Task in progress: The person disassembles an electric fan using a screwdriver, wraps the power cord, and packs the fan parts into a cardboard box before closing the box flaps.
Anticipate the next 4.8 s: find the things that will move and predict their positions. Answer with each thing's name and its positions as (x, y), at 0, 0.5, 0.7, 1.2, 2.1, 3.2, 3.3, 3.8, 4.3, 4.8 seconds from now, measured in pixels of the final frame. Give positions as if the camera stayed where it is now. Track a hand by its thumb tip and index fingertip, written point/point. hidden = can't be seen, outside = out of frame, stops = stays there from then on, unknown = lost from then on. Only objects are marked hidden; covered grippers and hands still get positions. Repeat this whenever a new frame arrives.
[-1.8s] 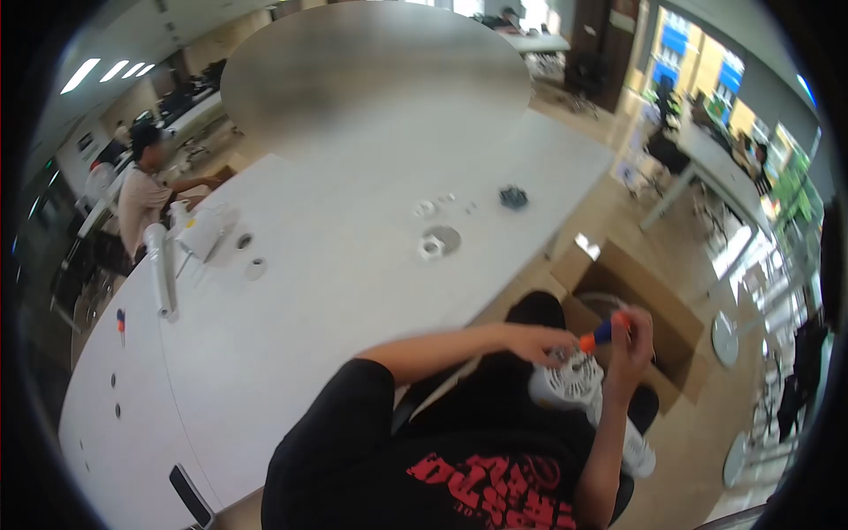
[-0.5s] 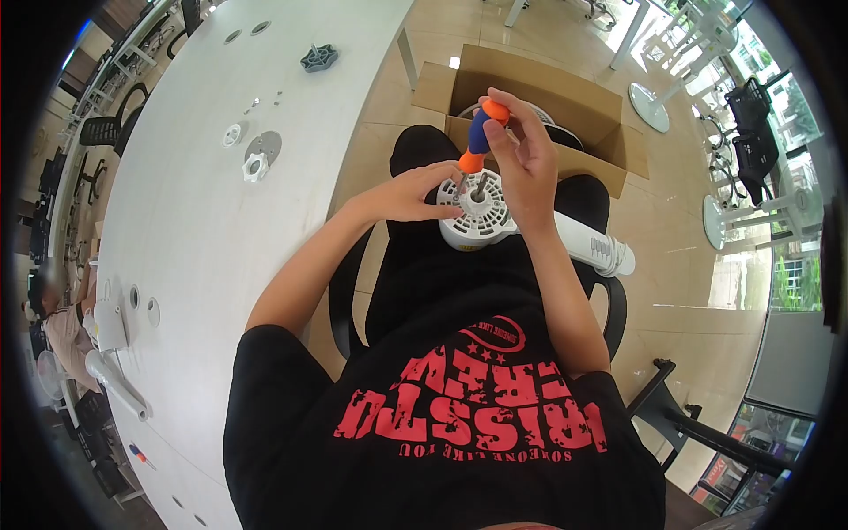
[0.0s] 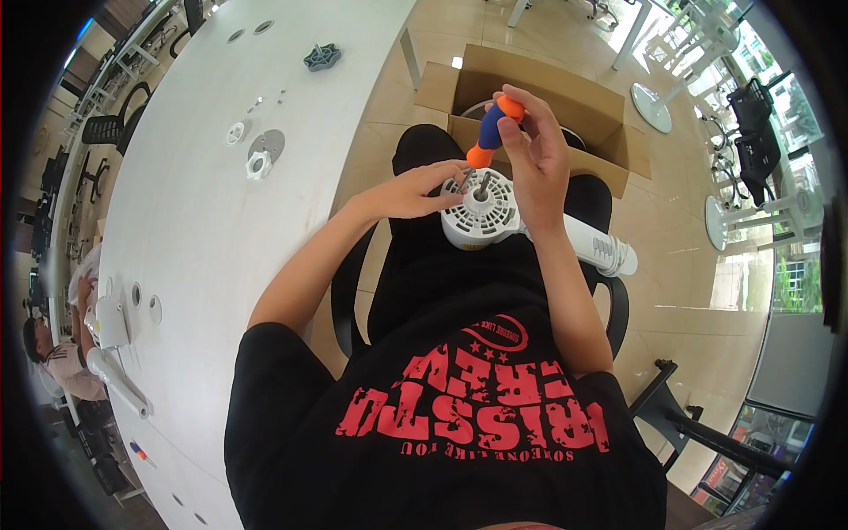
orange and blue screwdriver: (486, 140) (555, 168) (544, 206) (542, 211) (542, 217) (550, 218) (551, 219) (551, 218) (566, 184) (556, 172)
left hand: (459, 200)/(458, 190) (456, 186)/(460, 185) (456, 178)/(459, 179) (305, 112)/(305, 108) (482, 238)/(487, 166) (481, 241)/(493, 164) (481, 242)/(491, 164) (482, 243)/(493, 165) (485, 241)/(488, 159) (495, 243)/(490, 171)
right hand: (501, 121)/(502, 91) (547, 112)/(528, 109) (507, 159)/(502, 163) (504, 164)/(503, 170) (507, 165)/(504, 168) (515, 169)/(511, 176) (515, 170)/(511, 177) (515, 170)/(511, 177) (568, 116)/(555, 123) (581, 106)/(564, 110)

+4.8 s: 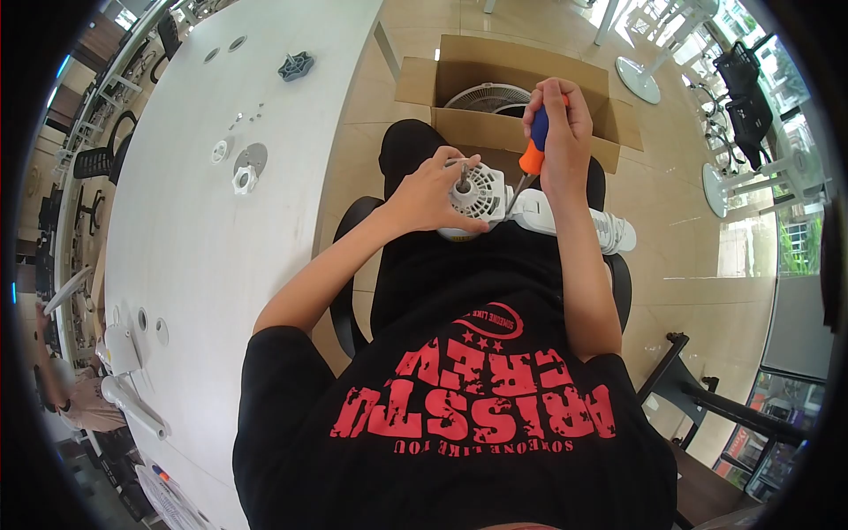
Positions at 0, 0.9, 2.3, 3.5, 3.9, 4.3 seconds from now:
orange and blue screwdriver: (534, 151) (506, 148) (513, 141) (508, 135) (509, 130) (513, 142)
right hand: (552, 81)/(535, 88) (522, 92)/(513, 94) (518, 98)/(507, 93) (520, 93)/(520, 74) (517, 96)/(513, 78) (521, 100)/(520, 85)

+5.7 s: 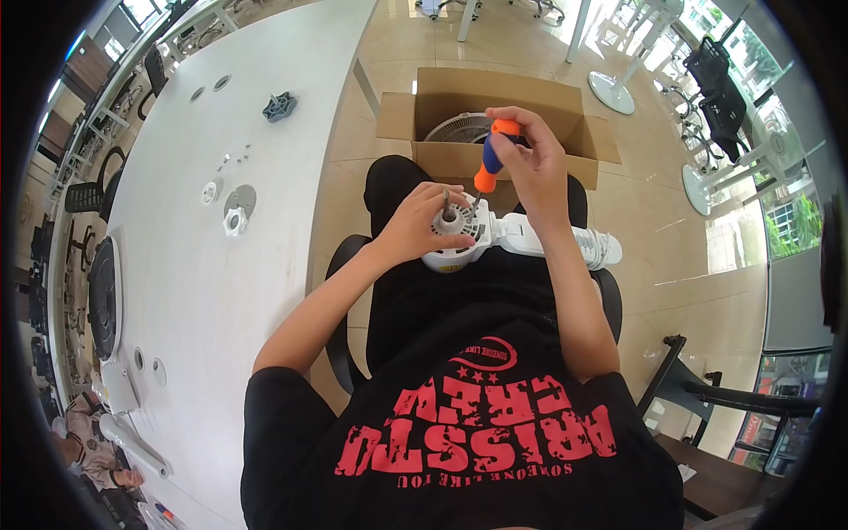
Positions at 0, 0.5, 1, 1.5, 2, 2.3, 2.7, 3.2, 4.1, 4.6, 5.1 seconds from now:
orange and blue screwdriver: (489, 168) (483, 164) (491, 157) (551, 154) (520, 221) (521, 222) (518, 218) (513, 217) (539, 222) (530, 225) (527, 225)
white fan motor and column with cord: (517, 235) (516, 235) (518, 235) (521, 242) (508, 243) (511, 240) (516, 241) (516, 243) (525, 241) (533, 243) (536, 242)
small metal screw: hidden (469, 218) (469, 208) (462, 203) (453, 197) (449, 200) (370, 160) hidden hidden hidden hidden
left hand: (470, 243)/(463, 207) (466, 245)/(462, 214) (467, 237)/(461, 208) (463, 219)/(458, 209) (449, 204)/(441, 194) (443, 206)/(442, 199) (363, 164)/(360, 161) (241, 170)/(234, 166) (455, 264)/(457, 172) (448, 263)/(463, 175) (439, 269)/(468, 192)
right hand: (490, 138)/(494, 115) (487, 134)/(490, 107) (509, 124)/(509, 99) (540, 100)/(522, 83) (478, 207)/(478, 203) (477, 210)/(478, 205) (478, 212)/(480, 207) (477, 211)/(479, 206) (507, 233)/(500, 215) (508, 254)/(500, 218) (507, 255)/(499, 218)

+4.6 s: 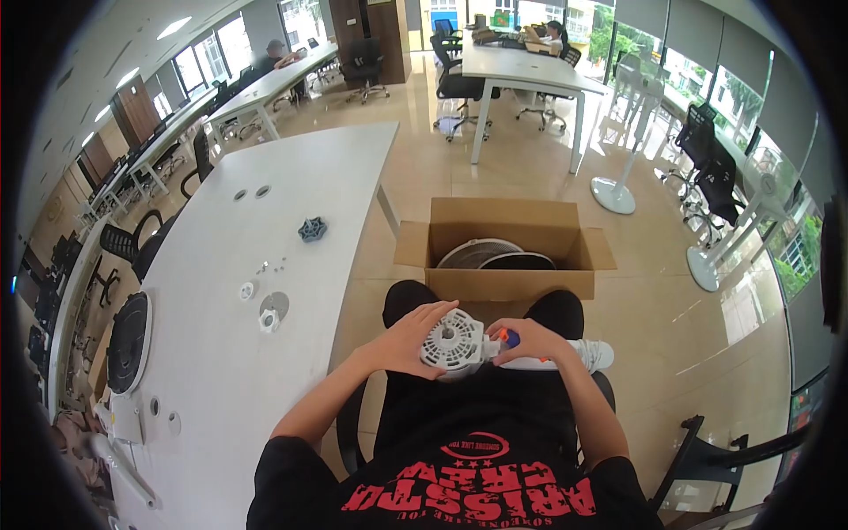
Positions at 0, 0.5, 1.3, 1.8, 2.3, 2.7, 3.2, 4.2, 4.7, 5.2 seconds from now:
orange and blue screwdriver: (514, 341) (512, 340) (511, 341) (511, 341) (509, 339) (512, 340) (511, 342) (316, 262) (300, 265) (304, 264)
white slotted motor cover: (452, 342) (451, 346) (445, 331) (392, 292) (234, 320) (239, 324) stops
white fan motor and column with cord: (514, 355) (518, 355) (506, 357) (500, 357) (501, 358) (502, 356) (507, 353) (470, 338) (483, 338) (502, 317)
left hand: (441, 373)/(454, 303) (434, 377)/(457, 317) (433, 364)/(452, 295) (390, 327)/(387, 249) (249, 334)/(215, 302) (249, 324)/(222, 285) (445, 384)/(448, 305) (429, 378)/(430, 312) (435, 354)/(439, 305) (441, 320)/(451, 286)
right hand: (495, 366)/(490, 336) (494, 367)/(489, 336) (493, 364)/(488, 337) (491, 366)/(487, 335) (491, 364)/(486, 336) (493, 364)/(487, 335) (493, 365)/(488, 337) (316, 246)/(322, 244) (318, 261)/(319, 246) (503, 246)/(505, 232)

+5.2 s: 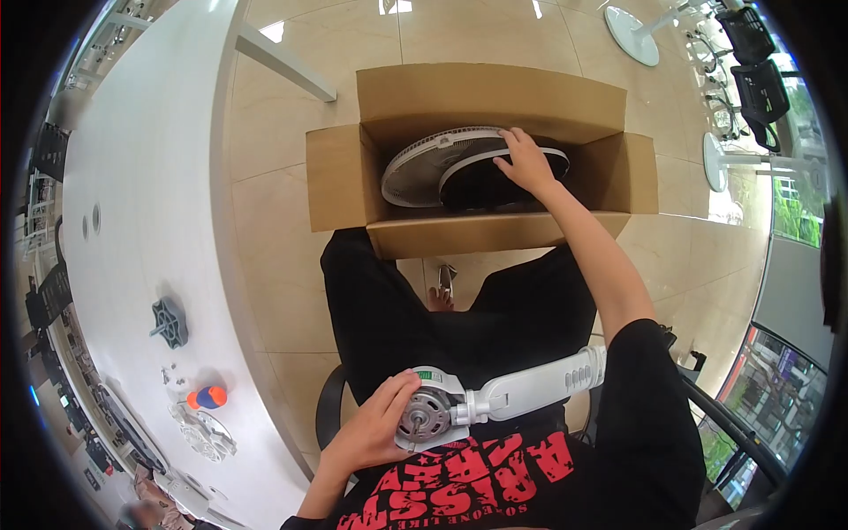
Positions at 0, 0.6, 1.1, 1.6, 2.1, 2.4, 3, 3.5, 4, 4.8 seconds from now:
white fan motor and column with cord: (497, 399) (509, 380) (514, 371) (478, 356) (488, 368) (494, 352) (506, 340) (551, 277) (648, 167) (538, 294)
white round fan grille: (431, 164) (460, 174) (468, 198) (471, 198) (472, 201) (472, 198) (478, 198) (481, 198) (480, 193) (448, 168)
round black fan base with white rim: (501, 180) (514, 188) (554, 206) (552, 210) (560, 211) (563, 210) (565, 208) (569, 208) (570, 209) (533, 207)
left hand: (415, 445)/(420, 382) (431, 432)/(432, 358) (440, 426)/(392, 332) (395, 423)/(339, 301) (469, 330)/(422, 298) (485, 384)/(438, 321) (504, 369)/(501, 327) (474, 324)/(476, 248) (580, 244)/(556, 139) (514, 330)/(475, 290)
right hand: (496, 161)/(499, 135) (489, 194)/(504, 166) (498, 239)/(506, 204) (499, 235)/(507, 201) (499, 235)/(507, 204) (500, 236)/(507, 206) (501, 238)/(506, 204) (507, 231)/(506, 204) (504, 242)/(507, 201) (652, 404)/(655, 384)

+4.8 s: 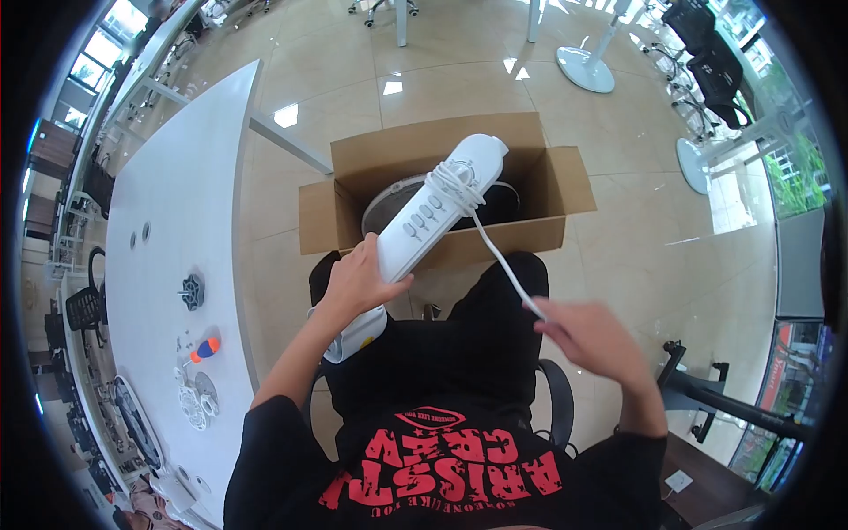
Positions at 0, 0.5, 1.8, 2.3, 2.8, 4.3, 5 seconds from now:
white fan motor and column with cord: (404, 241) (396, 329) (404, 360) (444, 400) (461, 393) (477, 395) (479, 398)
left hand: (407, 282)/(376, 254) (391, 358)/(373, 310) (399, 378)/(386, 335) (427, 408)/(440, 376) (484, 381)/(470, 370) (542, 406)/(543, 401) (541, 406)/(547, 404)
right hand: (539, 328)/(534, 305) (458, 218)/(472, 216) (463, 324)/(452, 324) (529, 354)/(520, 351) (557, 368)/(549, 360) (564, 422)/(561, 416) (561, 419)/(552, 415)

